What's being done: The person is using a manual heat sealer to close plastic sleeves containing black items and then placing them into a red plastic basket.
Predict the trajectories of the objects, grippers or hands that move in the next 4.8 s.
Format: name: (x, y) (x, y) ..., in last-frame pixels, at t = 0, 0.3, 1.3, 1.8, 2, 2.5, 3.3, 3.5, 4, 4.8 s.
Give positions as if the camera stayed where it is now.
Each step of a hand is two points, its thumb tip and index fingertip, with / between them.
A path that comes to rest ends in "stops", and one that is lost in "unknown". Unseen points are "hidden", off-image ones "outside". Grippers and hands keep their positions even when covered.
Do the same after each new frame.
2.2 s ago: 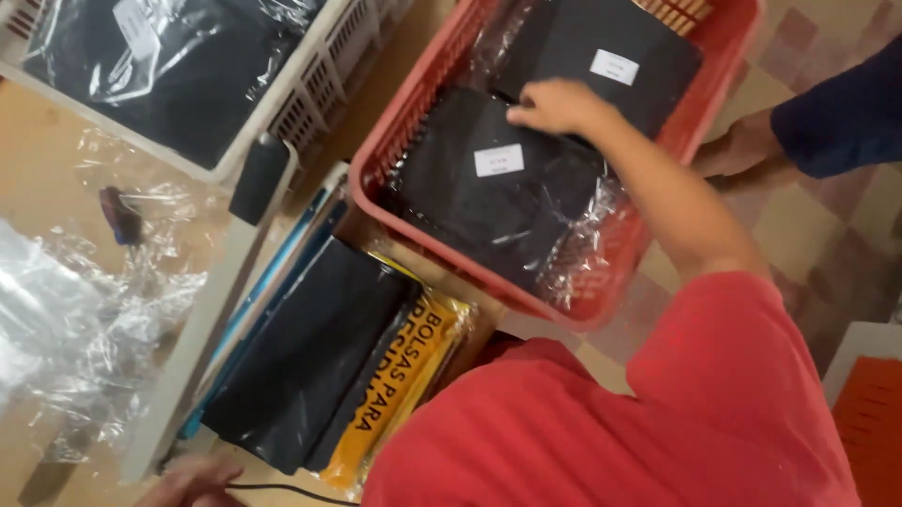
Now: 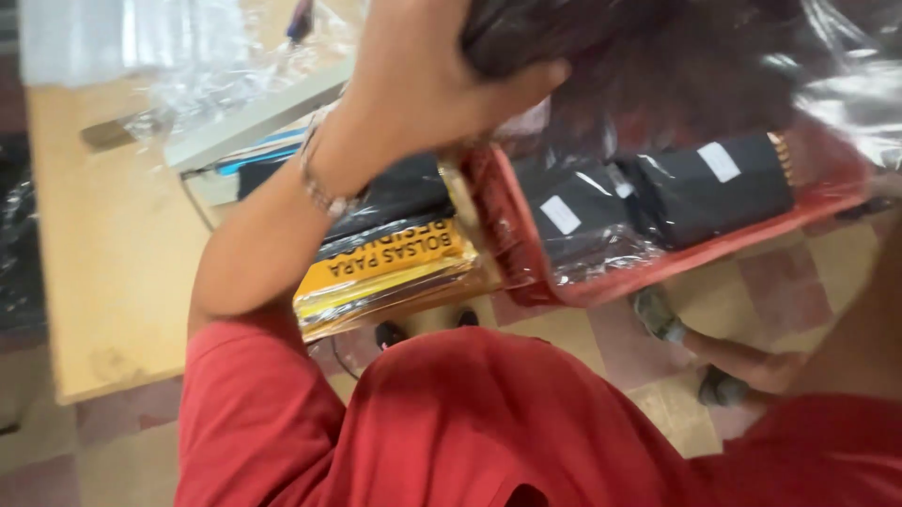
black pack in clear plastic sleeve: (662, 70) (399, 228) (365, 216) (379, 257) (379, 255) (377, 253) (376, 256) (375, 256) (369, 255) (390, 245)
right hand: (561, 77)/(537, 36) (333, 181)/(304, 166) (280, 253)/(283, 262) (417, 161)/(439, 139) (409, 149)/(418, 136) (418, 110)/(416, 102) (408, 106)/(404, 100) (416, 105)/(412, 98) (424, 140)/(416, 131) (442, 129)/(441, 127)

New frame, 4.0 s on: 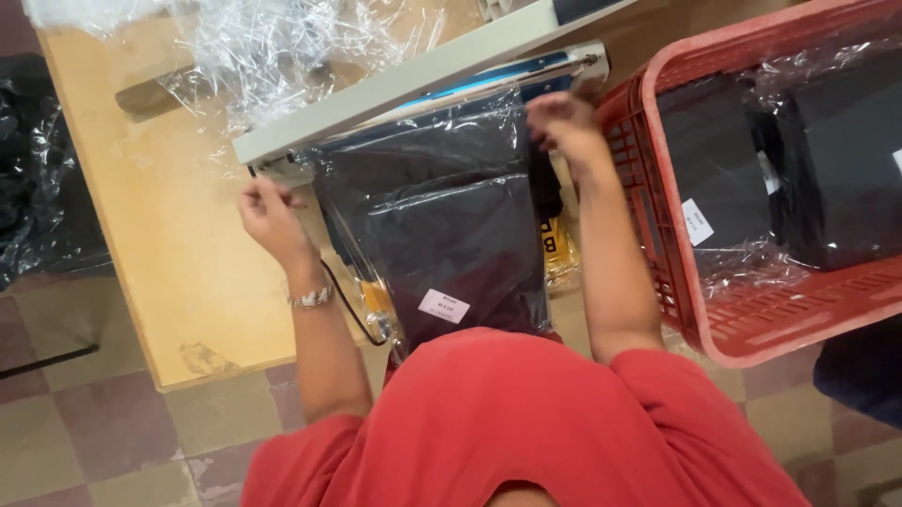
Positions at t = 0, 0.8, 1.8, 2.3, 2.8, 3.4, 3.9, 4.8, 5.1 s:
black pack in clear plastic sleeve: (451, 239) (468, 224) (453, 209) (446, 206) (446, 208) (442, 207) (423, 207) stops
manual heat sealer with lever arm: (423, 76) (423, 76) (423, 76) (423, 76) (413, 83) (401, 105) stops
left hand: (268, 179)/(278, 186) (349, 175)/(353, 161) (307, 157)/(301, 159) (303, 161)/(291, 166) (300, 161)/(283, 161) (331, 179)/(321, 189) (380, 184)/(362, 199) (389, 178)/(359, 180) (391, 179)/(358, 179)
right hand: (536, 117)/(528, 105) (552, 95)/(552, 91) (527, 67)/(534, 88) (507, 59)/(515, 66) (395, 42)/(428, 47) (391, 76)/(434, 80) (386, 90)/(434, 82) stops

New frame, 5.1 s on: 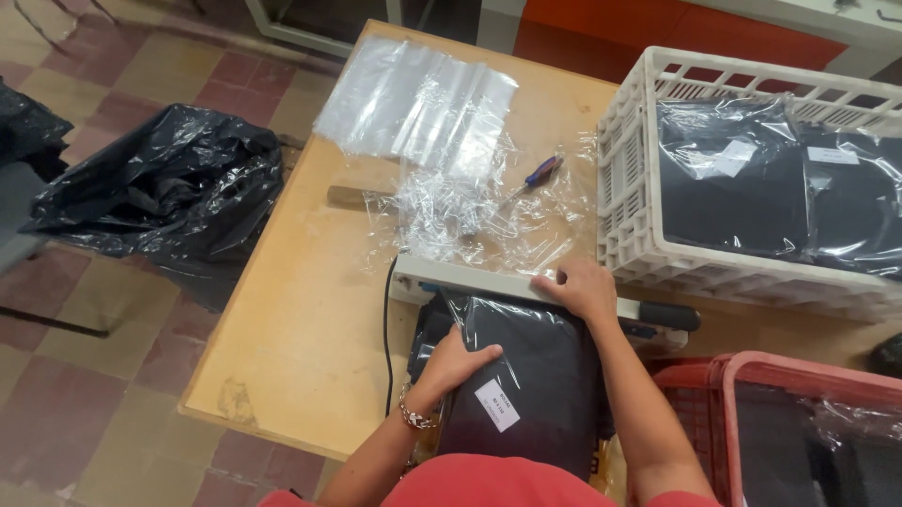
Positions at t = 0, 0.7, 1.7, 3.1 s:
black pack in clear plastic sleeve: (521, 377) (522, 384) (523, 402) (832, 142)
manual heat sealer with lever arm: (524, 289) (526, 291) (528, 295) (601, 281)
left hand: (509, 344)/(472, 329) (509, 351)/(475, 331) (512, 355)/(482, 333) (809, 76)/(735, 17)
right hand: (529, 279)/(562, 289) (533, 281)/(563, 289) (529, 279)/(564, 288) (864, 306)/outside

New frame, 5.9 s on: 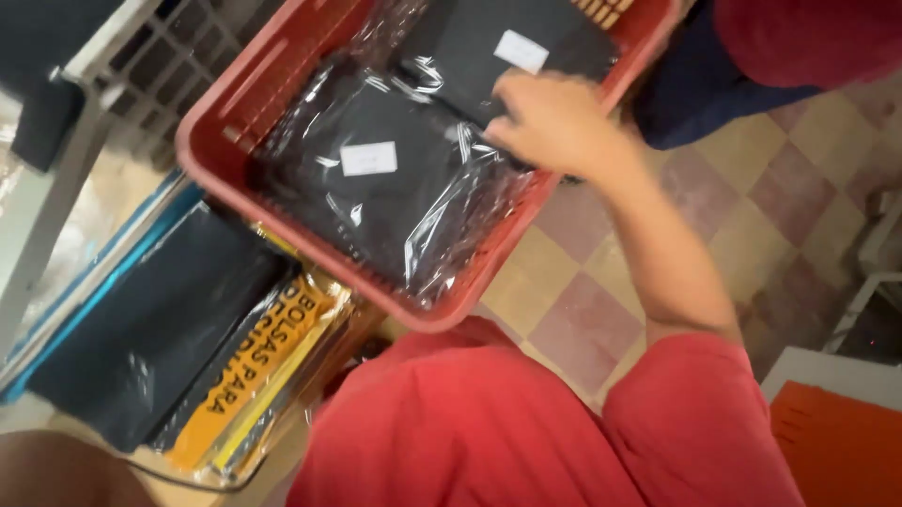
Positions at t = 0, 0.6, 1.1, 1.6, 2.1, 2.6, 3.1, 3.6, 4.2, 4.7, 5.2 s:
black pack in clear plastic sleeve: (378, 176) (375, 193) (366, 184) (416, 136) (171, 231) (249, 349) (204, 379) (241, 349) (215, 370) (254, 341) (247, 346)
left hand: (134, 484)/(120, 496) (430, 199)/(448, 159) (420, 196)/(437, 166) (374, 128)/(364, 15) outside (45, 403)/(89, 380) (37, 414)/outside outside outside/(17, 434) (55, 370)/(53, 368) (21, 386)/(19, 387)
right hand: (498, 132)/(520, 107) (490, 164)/(489, 158) (469, 139)/(465, 126) (557, 214)/(529, 164) (413, 153)/(383, 133) (192, 300)/(200, 261) (75, 358)/(91, 360) (153, 252)/(164, 218) (127, 243)/(126, 245) (156, 193)/(152, 190) (135, 195)/(137, 197)

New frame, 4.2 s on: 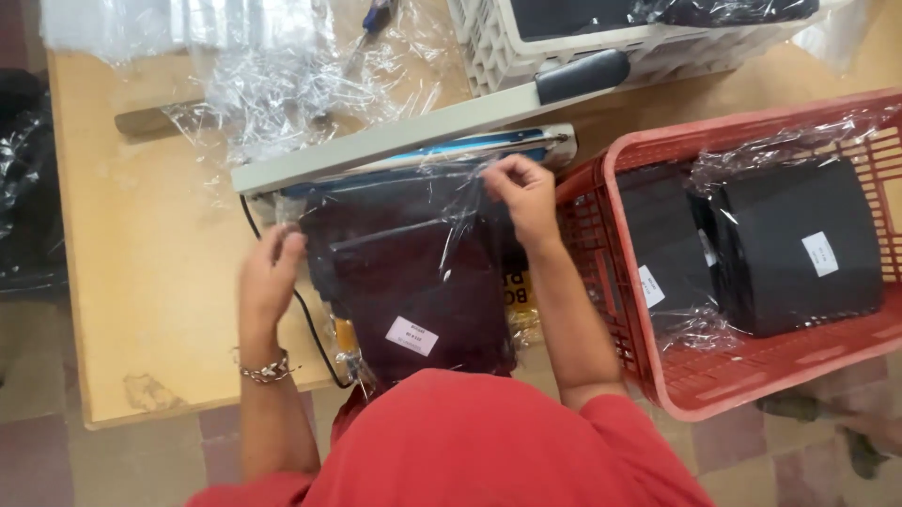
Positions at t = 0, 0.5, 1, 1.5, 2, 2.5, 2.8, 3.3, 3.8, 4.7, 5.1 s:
black pack in clear plastic sleeve: (423, 289) (428, 283) (424, 283) (419, 289) (433, 282) (442, 269) (433, 267) (428, 259) (426, 265) (420, 260) (419, 260)
manual heat sealer with lever arm: (409, 138) (409, 138) (409, 138) (409, 138) (409, 138) (409, 138) (409, 138) (409, 138) (407, 139) (401, 160) (398, 159)
left hand: (298, 229)/(300, 229) (316, 194)/(312, 191) (293, 188)/(290, 187) (308, 233)/(308, 229) (312, 205)/(306, 203) (323, 204)/(310, 179) (305, 192)/(293, 197) (302, 202)/(288, 204) (297, 201)/(283, 204) (343, 236)/(331, 248) (367, 234)/(348, 245)
right hand: (487, 167)/(487, 168) (503, 141)/(503, 137) (495, 133)/(493, 134) (493, 179)/(494, 173) (513, 156)/(515, 152) (515, 143)/(511, 135) (504, 135)/(507, 136) (500, 132)/(505, 138) (403, 109)/(420, 110) (385, 140)/(426, 136) (384, 143)/(425, 136)

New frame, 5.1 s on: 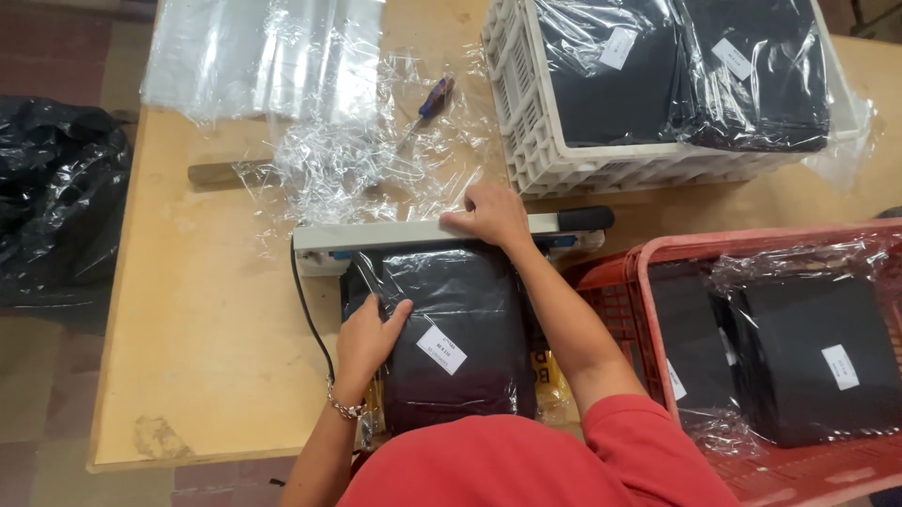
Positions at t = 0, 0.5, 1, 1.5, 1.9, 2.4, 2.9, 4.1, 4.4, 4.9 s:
black pack in clear plastic sleeve: (455, 331) (455, 334) (456, 330) (455, 338) (456, 334) (461, 337) (461, 353) (853, 42) (817, 39) (690, 1)
manual heat sealer with lever arm: (440, 231) (442, 232) (444, 232) (444, 234) (445, 233) (447, 232) (446, 228) (502, 223) stops
left hand: (410, 301)/(386, 309) (424, 301)/(386, 307) (430, 300)/(388, 307) (433, 304)/(389, 305) (432, 303)/(390, 296) (430, 301)/(393, 289) (440, 334)/(415, 318) outside (580, 99)/(584, 29) (481, 152)/(475, 121)
right hand: (436, 218)/(471, 214) (437, 218)/(472, 214) (438, 220)/(474, 212) (448, 205)/(474, 201) (450, 198)/(474, 196) (447, 202)/(474, 197) (447, 197)/(473, 197) (866, 87)/(801, 64) (893, 55)/(870, 53) (714, 3)/(713, 27)

